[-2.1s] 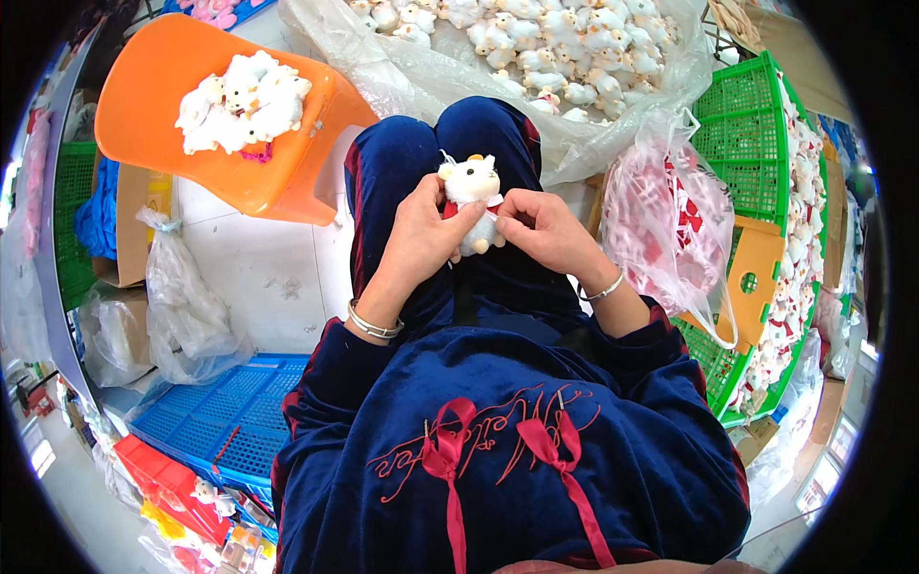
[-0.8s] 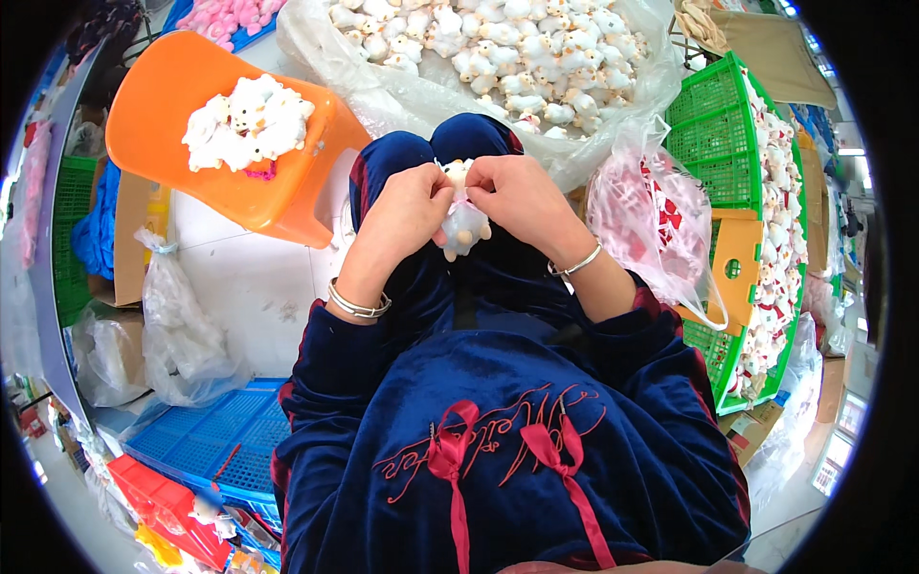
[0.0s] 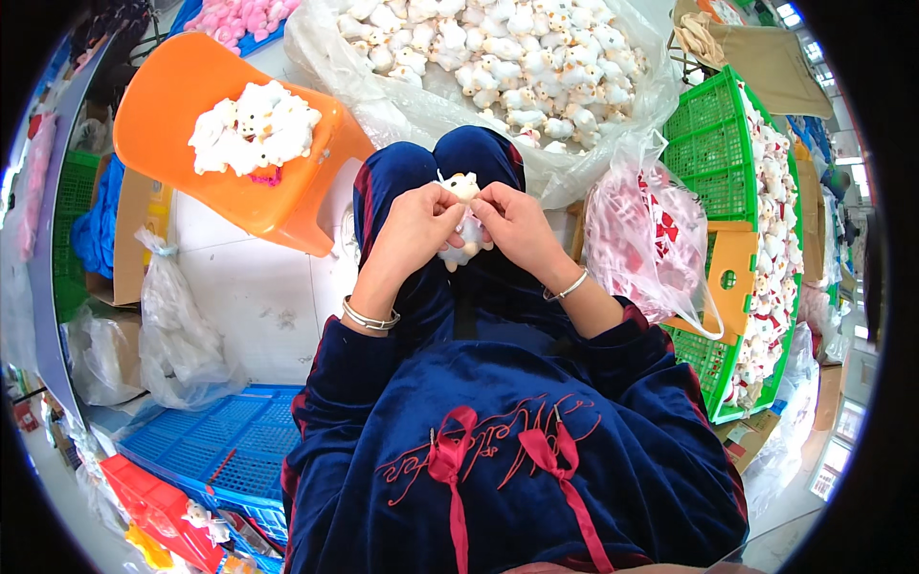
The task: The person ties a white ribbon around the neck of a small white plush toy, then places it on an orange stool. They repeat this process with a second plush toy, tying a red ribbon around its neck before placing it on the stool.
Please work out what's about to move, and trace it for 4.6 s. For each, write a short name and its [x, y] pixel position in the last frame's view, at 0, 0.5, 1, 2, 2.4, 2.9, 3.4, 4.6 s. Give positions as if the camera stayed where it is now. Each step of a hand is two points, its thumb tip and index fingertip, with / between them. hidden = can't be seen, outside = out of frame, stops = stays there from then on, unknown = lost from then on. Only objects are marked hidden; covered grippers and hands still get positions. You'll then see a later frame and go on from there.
small white plush sheep: [462, 222] [460, 225] [456, 220] [443, 211] [511, 187] hidden hidden hidden
left hand: [462, 205]/[458, 212] [457, 200]/[451, 211] [446, 197]/[444, 206] [452, 251]/[433, 217] [494, 232]/[482, 187] [435, 212]/[438, 206] [371, 212]/[370, 230] [372, 187]/[359, 137]
right hand: [474, 204]/[474, 210] [467, 199]/[466, 202] [466, 193]/[465, 203] [470, 240]/[478, 223] [511, 226]/[512, 193] [676, 229]/[670, 222] [555, 189]/[552, 187] [640, 237]/[645, 240]

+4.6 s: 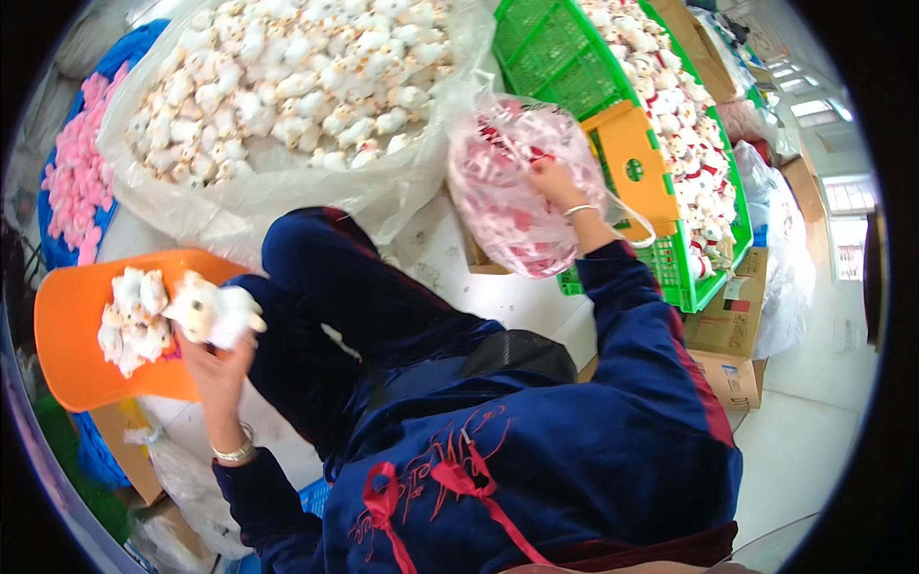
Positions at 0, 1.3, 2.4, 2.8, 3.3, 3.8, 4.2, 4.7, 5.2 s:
small white plush sheep: [214, 311] [269, 321] [269, 321] [269, 321] [273, 322] [285, 328] [266, 338] [265, 332] [278, 332]
red cape with white ribbon ties: [540, 159] [316, 381] [232, 288] [237, 264] [226, 250] [275, 264] [275, 264] [291, 276] [302, 295]
left hand: [238, 331]/[201, 298] [374, 363]/[351, 301] [222, 298]/[222, 283] [227, 271]/[237, 255] [225, 265]/[228, 260] [301, 321]/[294, 305] [308, 341]/[282, 306] [287, 330]/[279, 300] [296, 327]/[289, 343]
right hand: [520, 176]/[528, 173] [342, 291]/[344, 341] [252, 260]/[251, 253] [260, 242]/[258, 237] [276, 321]/[304, 293] [307, 317]/[299, 305] [311, 201]/[308, 224] [291, 285]/[286, 285] [309, 305]/[314, 300]

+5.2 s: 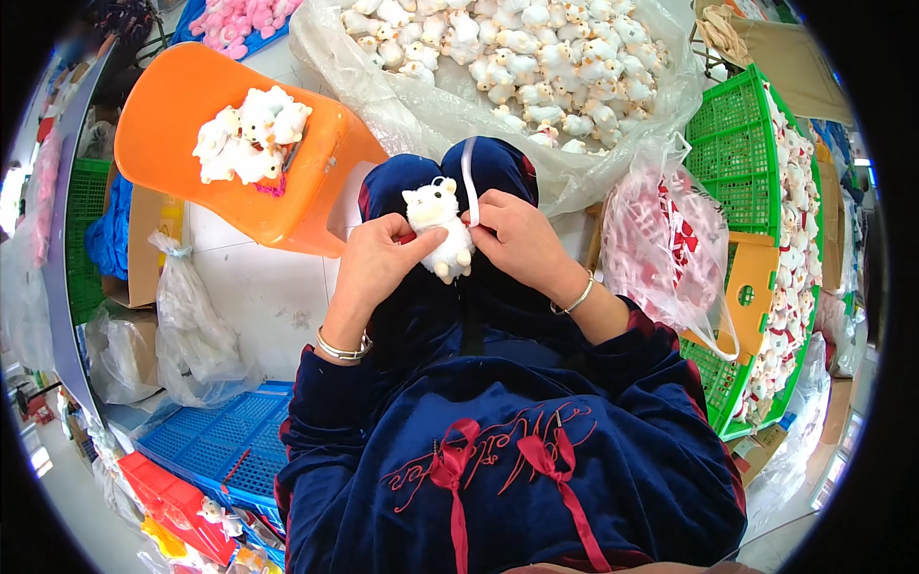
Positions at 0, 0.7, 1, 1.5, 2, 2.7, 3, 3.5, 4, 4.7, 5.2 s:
small white plush sheep: [439, 228] [452, 224] [453, 222] [455, 226] [461, 229] [472, 223] [476, 220] [475, 218] [477, 216] stops
red cape with white ribbon ties: [471, 212] [467, 213] [467, 215] [458, 207] [452, 219] [476, 221] [483, 206] [489, 200] [491, 202] [480, 206] [480, 204]
left hand: [439, 235]/[414, 245] [462, 230]/[428, 231] [454, 233]/[434, 225] [452, 216]/[457, 219] [480, 218]/[484, 211] [489, 218]/[490, 203] [492, 222]/[487, 207] [484, 228]/[482, 210] [485, 225]/[483, 207] [484, 200]/[480, 189] [477, 214]/[473, 205]
right hand: [469, 225]/[472, 224] [474, 221]/[478, 214] [466, 231]/[470, 224] [467, 224]/[466, 213] [474, 215]/[466, 208] [487, 204]/[483, 197] [498, 180]/[494, 178] [531, 178]/[530, 166] [508, 200]/[507, 198] [491, 200]/[495, 193] [498, 212]/[498, 208]

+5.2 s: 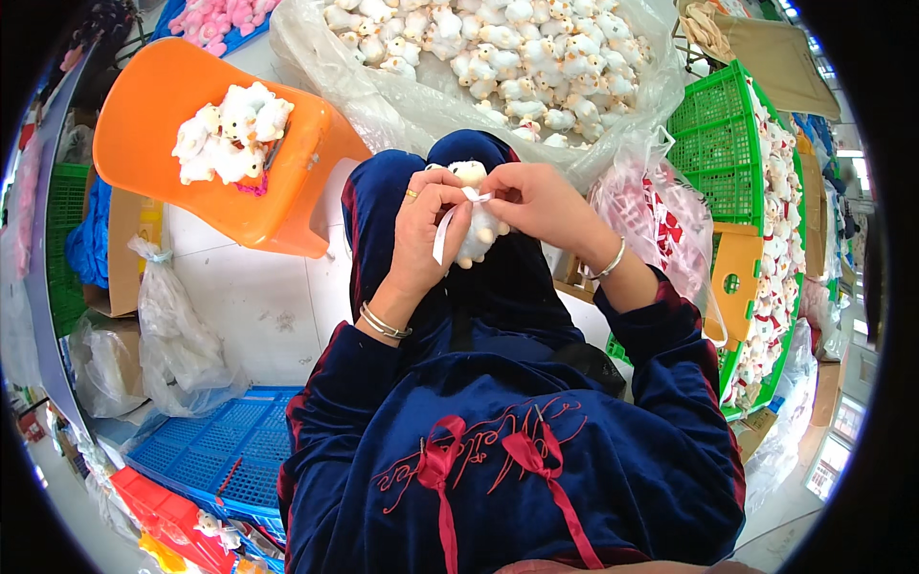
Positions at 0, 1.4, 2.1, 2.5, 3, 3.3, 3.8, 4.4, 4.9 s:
small white plush sheep: [475, 215] [452, 206] [454, 219] [455, 219] [459, 217] stops
red cape with white ribbon ties: [471, 198] [452, 214] [458, 212] [456, 211] [471, 210] [472, 211] [475, 211] [479, 214] [472, 209]
left hand: [467, 208]/[463, 200] [456, 235]/[459, 222] [455, 220]/[451, 217] [450, 216]/[451, 212] [461, 210]/[462, 208] [461, 209]/[461, 206] [467, 218]/[467, 215] [475, 222]/[472, 219] [476, 215]/[471, 216]
right hand: [488, 206]/[488, 202] [451, 218]/[450, 202] [466, 217]/[466, 206] [465, 210]/[466, 208] [486, 178]/[482, 194] [481, 204]/[490, 220] [496, 213]/[490, 218] [479, 198]/[481, 192] [481, 210]/[478, 209]

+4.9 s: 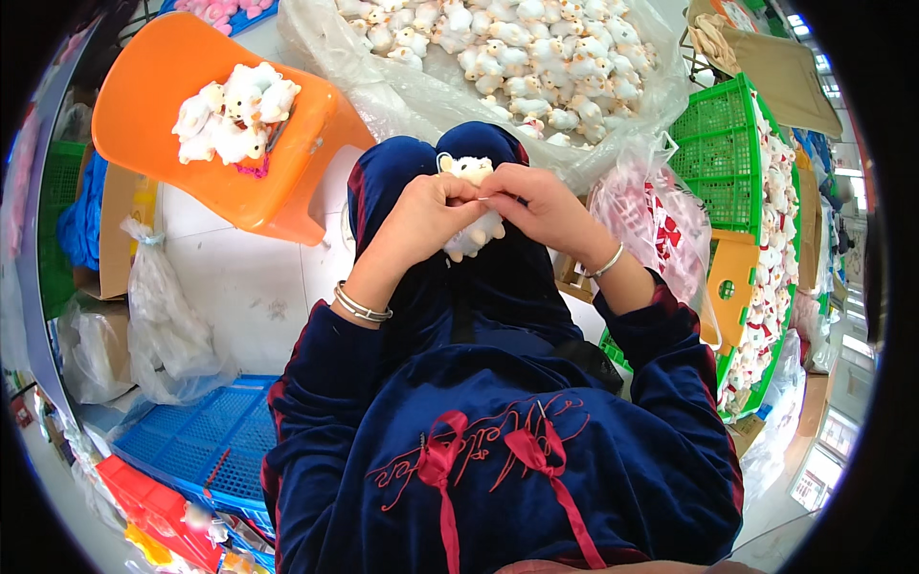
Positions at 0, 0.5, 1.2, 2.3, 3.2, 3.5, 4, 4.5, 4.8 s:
left hand: [483, 207]/[477, 208] [476, 204]/[475, 208] [477, 210]/[472, 210] [470, 202]/[468, 203] [455, 200]/[457, 206] [462, 206]/[458, 207] [454, 207]/[455, 199] [465, 213]/[462, 198] [467, 213]/[462, 200]
right hand: [489, 202]/[486, 201] [486, 209]/[491, 203] [481, 205]/[486, 200] [487, 212]/[486, 195] [500, 185]/[495, 193] [486, 187]/[489, 187] [506, 225]/[501, 220] [492, 212]/[492, 212] [489, 211]/[489, 212]

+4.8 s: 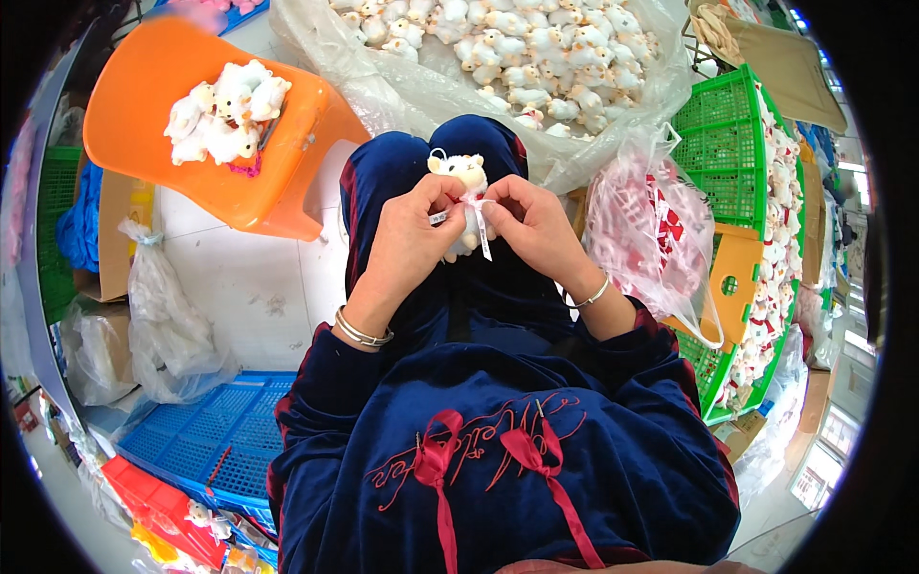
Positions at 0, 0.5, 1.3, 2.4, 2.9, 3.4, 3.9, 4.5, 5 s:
right hand: [483, 207]/[484, 208] [481, 210]/[485, 210] [478, 208]/[483, 201] [473, 214]/[479, 207] [476, 207]/[471, 197] [476, 207]/[478, 204] [476, 204]/[476, 204] [476, 199]/[476, 195] [477, 203]/[470, 195]

